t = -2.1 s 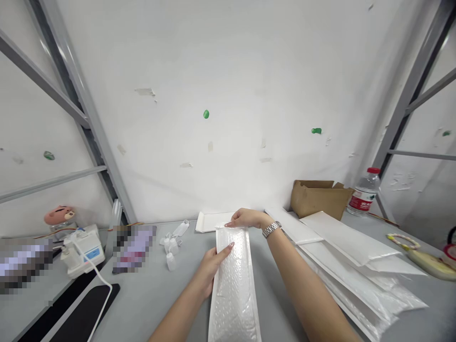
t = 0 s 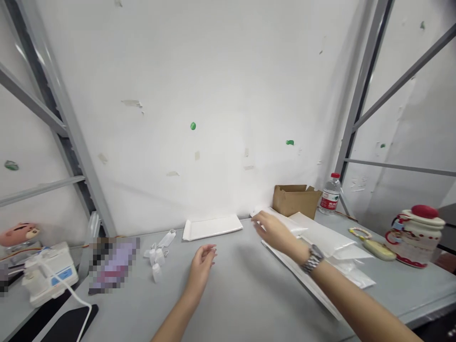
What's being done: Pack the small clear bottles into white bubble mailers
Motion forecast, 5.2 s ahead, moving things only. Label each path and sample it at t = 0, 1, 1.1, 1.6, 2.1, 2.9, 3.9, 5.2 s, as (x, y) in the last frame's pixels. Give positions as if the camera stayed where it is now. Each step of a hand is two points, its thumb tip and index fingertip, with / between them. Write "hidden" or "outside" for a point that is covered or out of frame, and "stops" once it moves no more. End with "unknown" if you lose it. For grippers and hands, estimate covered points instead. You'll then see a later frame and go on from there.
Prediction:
white bubble mailer: (213, 227) (207, 230) (207, 229) (207, 229) (210, 218) (220, 207) (211, 269) hidden
left hand: (216, 247)/(214, 247) (209, 248)/(209, 246) (209, 247)/(209, 245) (209, 248)/(210, 246) (210, 246)/(209, 244) (211, 238)/(201, 233) (197, 236)/(201, 233) unknown
right hand: (259, 224)/(254, 224) (230, 234)/(231, 230) (230, 231)/(232, 232) (231, 234)/(231, 232) (236, 226)/(236, 231) (241, 226)/(241, 233) (224, 260)/(235, 269) (155, 267)/(151, 264)

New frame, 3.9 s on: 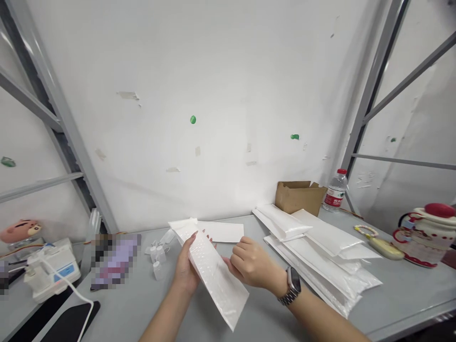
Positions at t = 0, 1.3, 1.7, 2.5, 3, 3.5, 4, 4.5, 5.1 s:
white bubble mailer: (212, 271) hidden (224, 309) (223, 288) (222, 288) (220, 290) (223, 290) (221, 287) (224, 297)
small clear bottle: (157, 270) (157, 270) (154, 264) (222, 220) hidden hidden hidden hidden hidden
right hand: (225, 259)/(237, 269) (156, 264)/(152, 262) (163, 246)/(163, 250) (222, 208)/(222, 212) (216, 234)/(222, 236) (211, 239)/(217, 243) (213, 242)/(218, 245) (211, 232)/(213, 237) (196, 226)/(194, 227)

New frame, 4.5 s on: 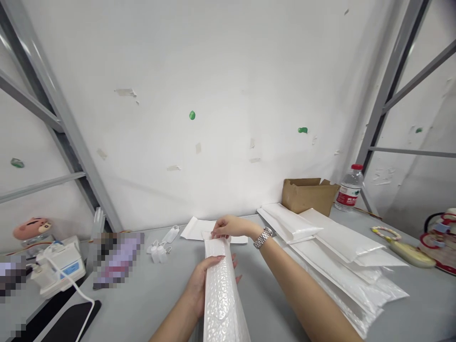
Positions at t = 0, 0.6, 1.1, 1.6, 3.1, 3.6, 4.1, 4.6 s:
white bubble mailer: (222, 293) (224, 303) (225, 306) (225, 311) (219, 290) (219, 294) (220, 298) (223, 306)
small clear bottle: (161, 254) (161, 254) (161, 254) (160, 252) (224, 225) hidden hidden hidden
left hand: (223, 256)/(228, 251) (220, 252)/(222, 249) (209, 243)/(217, 244) (206, 241)/(216, 240) (222, 247)/(231, 245) (226, 254)/(233, 251) (222, 251)/(227, 253) (216, 249)/(225, 246)
right hand: (212, 233)/(214, 238) (196, 226)/(194, 228) (171, 245)/(173, 246) (161, 242)/(160, 239) (225, 215)/(230, 219) (217, 235)/(229, 237) (194, 218)/(198, 223) (148, 251)/(148, 244)

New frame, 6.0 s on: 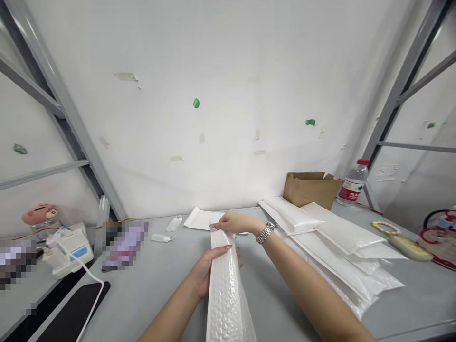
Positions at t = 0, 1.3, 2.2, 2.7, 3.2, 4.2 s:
white bubble mailer: (227, 288) (232, 284) (240, 242) (292, 215) (292, 213) (294, 211)
left hand: (230, 246)/(236, 248) (239, 254)/(240, 254) (214, 229)/(219, 235) (213, 232)/(210, 237) (214, 234)/(212, 238) (207, 237)/(208, 235)
right hand: (213, 229)/(229, 231) (238, 232)/(231, 228) (272, 209)/(276, 214) (326, 218)/(313, 216) (323, 223)/(313, 221) (236, 237)/(238, 230)

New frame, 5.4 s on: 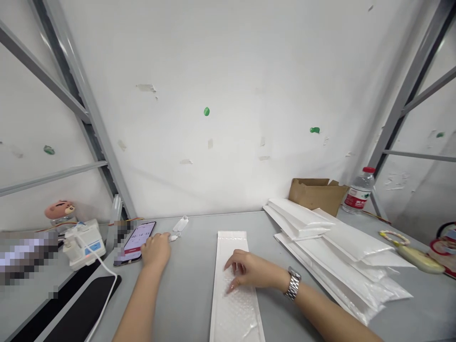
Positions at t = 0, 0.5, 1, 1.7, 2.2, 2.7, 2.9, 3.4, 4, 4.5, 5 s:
white bubble mailer: (236, 290) (236, 291) (236, 291) (236, 291) (237, 291) (227, 285) (228, 243) (220, 242) (215, 248) stops
small clear bottle: (168, 238) (199, 242) (207, 240) (234, 245) (244, 253) (253, 257) (256, 237) (255, 251) (253, 226) (249, 228) hidden
left hand: (164, 241)/(170, 235) (197, 232)/(192, 229) (208, 243)/(206, 239) (237, 251)/(233, 243) (224, 258)/(217, 268) (227, 249)/(223, 259) (220, 240)/(217, 231) (219, 248)/(223, 220) (218, 251)/(219, 229) (219, 249)/(220, 227) (217, 248)/(219, 226)
right hand: (230, 295)/(225, 273) (231, 249)/(230, 256) (238, 235)/(234, 240) (238, 235)/(234, 237) (240, 236)/(242, 243) (246, 240)/(247, 249) (254, 221)/(254, 230) (249, 232)/(248, 240) (259, 215)/(257, 220) (253, 222)/(254, 224) (251, 223)/(254, 227)

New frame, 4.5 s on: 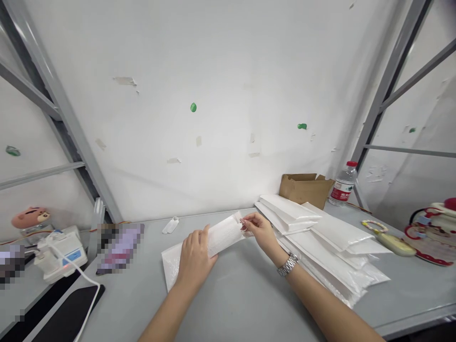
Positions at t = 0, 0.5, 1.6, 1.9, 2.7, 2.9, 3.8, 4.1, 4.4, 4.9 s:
white bubble mailer: (205, 247) (203, 248) (200, 251) (195, 259) (189, 261) (190, 259) (209, 253) (210, 257) (206, 255) (205, 255)
small clear bottle: (170, 225) (170, 225) (170, 225) (170, 225) (174, 230) (184, 229) (245, 234) (246, 229) (258, 215) (243, 231)
left hand: (210, 249)/(211, 226) (208, 248)/(209, 225) (209, 253)/(210, 231) (214, 255)/(211, 238) (204, 251)/(206, 242) (213, 251)/(206, 242) (225, 258)/(217, 231) (228, 259)/(220, 232) (224, 252)/(214, 230) (225, 254)/(217, 230)
right hand: (243, 219)/(245, 222) (241, 221)/(245, 225) (239, 223)/(233, 218) (192, 224)/(186, 225) (178, 231)/(174, 230) (188, 230)/(183, 229) (237, 232)/(247, 240) (238, 229)/(240, 233) (252, 207)/(246, 211) (243, 234)/(240, 230)

